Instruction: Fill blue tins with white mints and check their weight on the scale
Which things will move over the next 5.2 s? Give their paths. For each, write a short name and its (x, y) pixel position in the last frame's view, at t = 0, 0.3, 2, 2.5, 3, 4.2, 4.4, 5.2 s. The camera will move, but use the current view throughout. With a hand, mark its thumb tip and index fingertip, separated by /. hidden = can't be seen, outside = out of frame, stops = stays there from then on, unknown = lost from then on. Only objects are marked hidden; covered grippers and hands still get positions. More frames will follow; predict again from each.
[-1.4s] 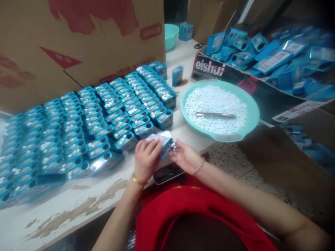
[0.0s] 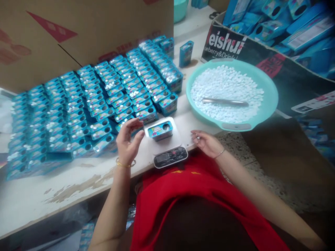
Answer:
blue mint tin: hidden hidden (169, 38) (164, 122) (160, 128) stops
left hand: (144, 132)/(138, 119) (144, 131)/(140, 119) (170, 29)/(171, 28) (169, 125)/(168, 116) (135, 141)/(132, 137) (140, 155)/(140, 152) stops
right hand: (196, 133)/(193, 132) (194, 132)/(193, 133) (191, 119)/(190, 129) (192, 130)/(192, 136) (190, 137)/(191, 139) (204, 105)/(207, 105) (212, 114)/(212, 107) (168, 120)/(166, 121)

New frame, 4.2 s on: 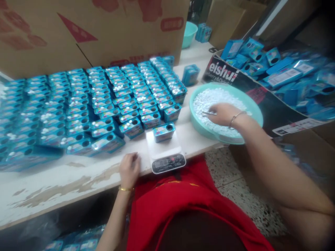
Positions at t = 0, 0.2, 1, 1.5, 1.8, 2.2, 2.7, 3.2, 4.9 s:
left hand: (139, 158)/(138, 156) (139, 158)/(138, 156) (139, 158)/(138, 155) (138, 158)/(138, 156) (139, 158)/(138, 156) (139, 158)/(138, 155) (137, 155)/(136, 152) (167, 129)/(164, 116) (181, 40)/(179, 30)
right hand: (204, 118)/(206, 118) (209, 127)/(209, 121) (175, 125)/(173, 126) (171, 124)/(167, 122) (190, 131)/(187, 137) (180, 126)/(178, 132) (191, 138)/(189, 140) (197, 141)/(195, 141) unknown

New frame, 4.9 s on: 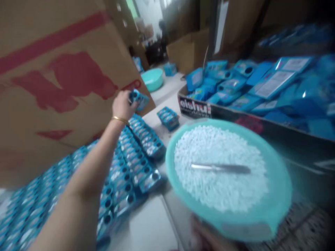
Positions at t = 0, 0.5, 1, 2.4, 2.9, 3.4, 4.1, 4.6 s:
blue mint tin: (138, 100) (147, 243) outside stops
left hand: (138, 105)/(134, 98) outside/(147, 238) outside outside outside outside stops

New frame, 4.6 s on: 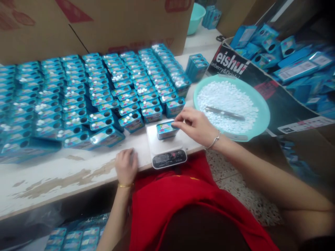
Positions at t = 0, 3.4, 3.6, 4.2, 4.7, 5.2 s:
blue mint tin: hidden (180, 87) (182, 87) (174, 128) (163, 130) (163, 130)
left hand: (136, 154)/(134, 150) (189, 80)/(187, 76) (186, 88)/(184, 88) (181, 130)/(174, 131) (147, 129)/(143, 129) (140, 149)/(137, 143)
right hand: (172, 123)/(177, 126) (201, 131)/(199, 127) (203, 136)/(195, 137) (202, 135)/(198, 134) (199, 139)/(199, 138) (198, 133)/(200, 139)

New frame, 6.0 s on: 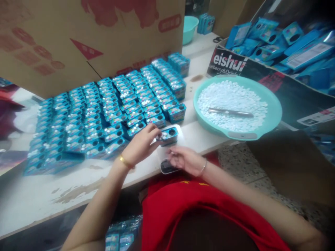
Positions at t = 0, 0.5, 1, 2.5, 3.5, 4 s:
handful of white mints: hidden hidden (169, 151) (201, 146) (211, 147) (206, 146)
left hand: (161, 141)/(164, 138) (162, 139)/(163, 140) (159, 139)/(163, 137) (163, 135)/(161, 135) (159, 137)/(160, 129) (170, 141)/(176, 127)
right hand: (170, 148)/(168, 152) (165, 145)/(161, 144) (166, 146)/(163, 146) (200, 140)/(197, 140) (209, 141)/(206, 140) (204, 142)/(201, 141)

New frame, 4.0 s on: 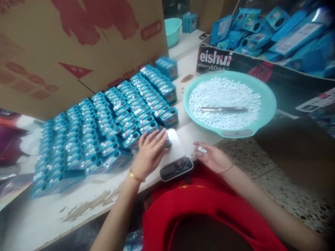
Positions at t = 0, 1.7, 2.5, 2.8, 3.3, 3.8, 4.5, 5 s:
blue mint tin: hidden (169, 92) (171, 139) (165, 143) stops
left hand: (164, 150)/(167, 135) (173, 92)/(169, 90) (172, 142)/(167, 144) (156, 143)/(152, 139) (143, 160)/(142, 160) (147, 159)/(147, 159) (151, 165)/(152, 163) (148, 163)/(148, 159)

